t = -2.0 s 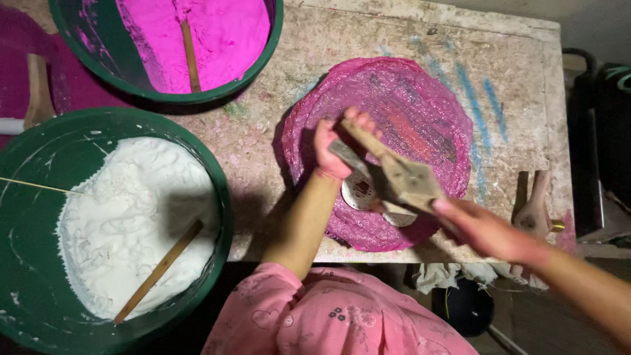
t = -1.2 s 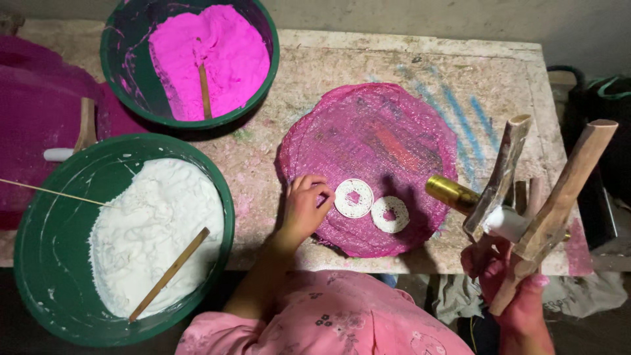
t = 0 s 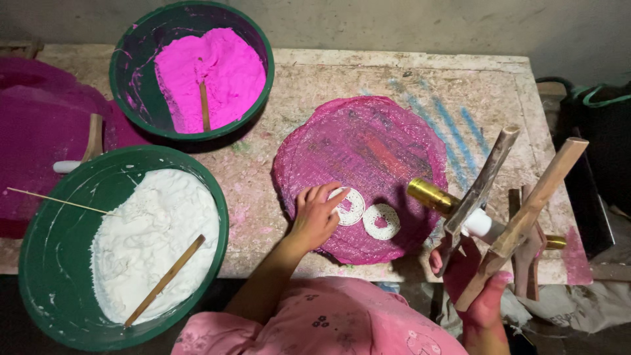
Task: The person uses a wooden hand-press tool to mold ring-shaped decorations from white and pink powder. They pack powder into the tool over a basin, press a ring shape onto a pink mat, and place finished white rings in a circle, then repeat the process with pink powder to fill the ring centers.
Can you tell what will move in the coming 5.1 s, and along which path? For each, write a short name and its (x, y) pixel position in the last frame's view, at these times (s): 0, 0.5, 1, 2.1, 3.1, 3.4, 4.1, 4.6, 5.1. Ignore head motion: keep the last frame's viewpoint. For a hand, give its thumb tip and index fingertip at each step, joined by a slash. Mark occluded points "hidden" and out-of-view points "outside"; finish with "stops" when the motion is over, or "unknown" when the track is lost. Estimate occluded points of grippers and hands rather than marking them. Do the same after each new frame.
wooden press half with brass barrel: (461, 213) (449, 215) (454, 212) (373, 208) (502, 227) (512, 241) (355, 226) (335, 205) (353, 195)
wooden press half with white plunger: (513, 235) (502, 236) (510, 235) (397, 195) (528, 230) (545, 241) (384, 213) (344, 192) (362, 183)
thin white plastic ring: (346, 206) (321, 165) (315, 164) (315, 164) (315, 173) (339, 203) (334, 204) stops
lacy white dough ring: (347, 206) (347, 206) (351, 208) (339, 244) hidden hidden hidden hidden hidden
left hand: (339, 215)/(346, 188) (333, 196)/(313, 145) (348, 217)/(355, 180) (343, 252)/(347, 222) (318, 197)/(317, 189) (332, 225)/(336, 220) (288, 154)/(329, 147) (272, 147)/(284, 157) (293, 135)/(302, 148)
right hand: (514, 277)/(448, 229) (505, 277)/(432, 234) (505, 278)/(438, 227) (409, 221)/(357, 255) (521, 269)/(450, 254) (535, 288)/(458, 264) (412, 228)/(397, 255) (364, 204)/(372, 215) (376, 199)/(395, 195)

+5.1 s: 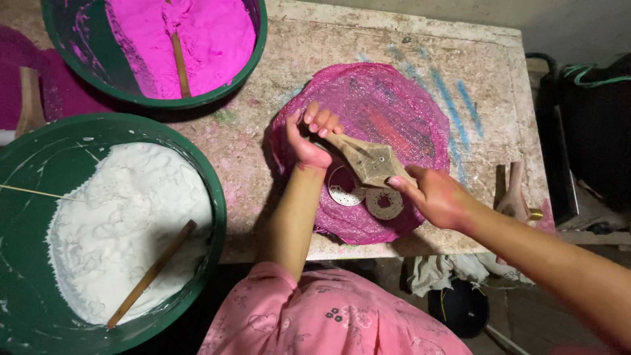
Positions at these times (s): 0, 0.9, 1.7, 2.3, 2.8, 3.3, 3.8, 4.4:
wooden press half with brass barrel: (363, 175) (453, 172) (446, 165) (335, 150) (332, 149) (317, 139) (382, 123) (477, 147)
wooden press half with white plunger: (373, 163) (491, 175) (478, 171) (345, 127) (334, 133) (318, 126) (391, 109) (497, 151)
thin white plastic ring: (347, 185) (349, 186) (327, 150) (325, 152) (324, 153) (324, 153) (324, 153) (332, 122)
left hand: (297, 106)/(307, 121) (343, 209)/(350, 154) (325, 176)/(316, 122) (246, 92)/(278, 98) (243, 105)/(268, 113) (224, 89)/(253, 99) (303, 103)/(310, 90) (331, 149)/(321, 91)
right hand: (390, 180)/(402, 174) (508, 209)/(470, 212) (494, 204)/(447, 202) (373, 131)/(383, 162) (355, 134)/(370, 151) (341, 130)/(352, 139) (424, 119)/(427, 137) (508, 179)/(459, 185)

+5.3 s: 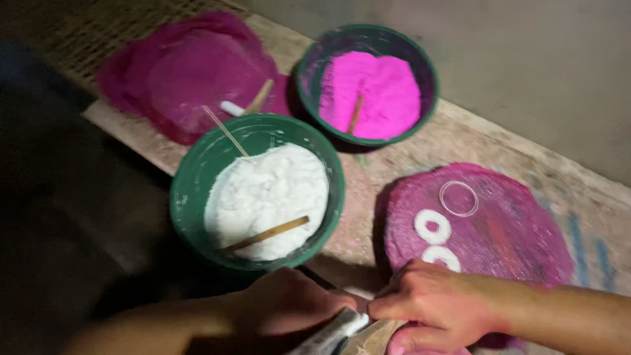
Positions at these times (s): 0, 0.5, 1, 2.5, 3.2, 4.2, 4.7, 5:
wooden press half with brass barrel: (335, 330) (227, 228) (179, 206) (238, 197) (238, 202) (201, 178) (207, 168) (168, 158)
wooden press half with white plunger: (373, 340) (281, 186) (187, 152) (266, 159) (262, 161) (203, 123) (193, 116) (174, 102)
flat wooden spatula: (266, 235) (266, 235) (281, 219) (256, 190) (264, 196) (243, 192) (255, 185) (259, 202)
left hand: outside/(342, 337) (242, 251)/(250, 253) (209, 198)/(201, 183) (261, 199)/(251, 172) (254, 199)/(250, 173) (219, 170)/(196, 148) (221, 161)/(160, 129) (200, 158)/(200, 146)
right hand: outside/(396, 324) (305, 162)/(288, 151) (297, 224)/(286, 220) (286, 202)/(289, 199) (301, 213)/(305, 211) (256, 208)/(249, 189) (266, 201)/(261, 183) (270, 203)/(256, 185)

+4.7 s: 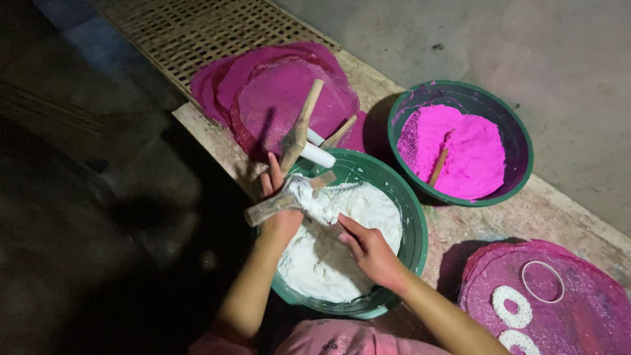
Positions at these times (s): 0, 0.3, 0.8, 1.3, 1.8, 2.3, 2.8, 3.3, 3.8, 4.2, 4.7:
wooden press half with brass barrel: (296, 195) (260, 177) (360, 265) (438, 327) outside outside outside outside outside outside (542, 337)
wooden press half with white plunger: (296, 143) (280, 126) (498, 264) outside outside outside outside outside outside outside (571, 335)
thin white plastic ring: (542, 282) (542, 282) (542, 282) (542, 282) (542, 282) (542, 282) (542, 282) (516, 337) stops
round pink mesh mat: (547, 310) (547, 310) (547, 310) (547, 310) (563, 351) outside (565, 344) stops
flat wooden spatula: (330, 219) (335, 239) (339, 241) stops
left hand: (309, 191)/(265, 150) (289, 184)/(291, 172) (377, 271)/(390, 269) outside/(462, 352) (557, 307)/(561, 283) (511, 286)/(514, 276) (473, 354)/(459, 303) outside/(524, 308) (550, 314)/(553, 295) (545, 278)/(567, 275) (498, 238)/(510, 241)
right hand: (344, 240)/(340, 220) (351, 245)/(340, 223) (476, 278)/(517, 220) outside outside outside outside outside outside outside outside

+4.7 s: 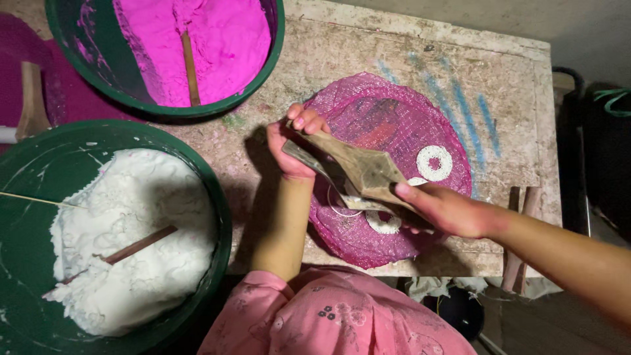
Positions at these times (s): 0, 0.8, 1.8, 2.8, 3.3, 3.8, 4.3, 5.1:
wooden press half with brass barrel: (355, 192) (347, 182) (472, 182) (353, 163) (347, 159) (331, 147) (408, 137) (492, 191)
wooden press half with white plunger: (373, 174) (366, 171) (522, 197) (370, 141) (359, 141) (341, 131) (431, 132) (520, 195)
thin white plastic ring: (345, 199) (345, 199) (352, 192) (340, 171) (334, 160) (334, 160) (335, 157) (367, 123)
left hand: (279, 123)/(291, 118) (285, 106)/(295, 110) (345, 214)/(344, 154) (271, 85)/(301, 91) (269, 91)/(290, 101) (251, 71)/(276, 87) (332, 138)/(328, 102) (373, 155)/(397, 76)
right hand: (401, 186)/(402, 226) (387, 189)/(388, 203) (542, 241)/(484, 199) (396, 151)/(395, 184) (378, 150)/(389, 170) (360, 145)/(369, 149) (452, 156)/(445, 178) (509, 237)/(463, 226)

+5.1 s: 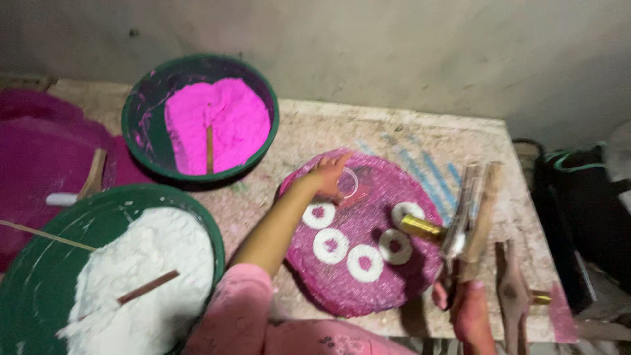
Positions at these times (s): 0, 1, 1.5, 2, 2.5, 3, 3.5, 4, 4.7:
wooden press half with brass barrel: (456, 235) outside (100, 338) (17, 344) (89, 298) (113, 266) (169, 260) (131, 236) (130, 232)
wooden press half with white plunger: (479, 237) (257, 351) (151, 287) outside (91, 227) (108, 208) (191, 224) (132, 180) (112, 166)
flat wooden spatula: (147, 287) (147, 287) (145, 288) (144, 289) (174, 244) (188, 245) (177, 268) (150, 244) (203, 216)
left hand: (350, 208)/(362, 147) outside/(214, 347) outside/(141, 320) (56, 326)/(48, 313) (124, 289)/(119, 280) (145, 258)/(102, 236) (189, 259)/(172, 222) (152, 229)/(134, 212) (146, 223)/(76, 192)
right hand: (476, 276)/(439, 271) outside/(284, 336) (169, 257)/(148, 239) (163, 293)/(157, 277) (200, 250)/(187, 233) (209, 257)/(201, 236) (210, 267)/(200, 252) (190, 253)/(160, 228) (229, 235)/(219, 220)

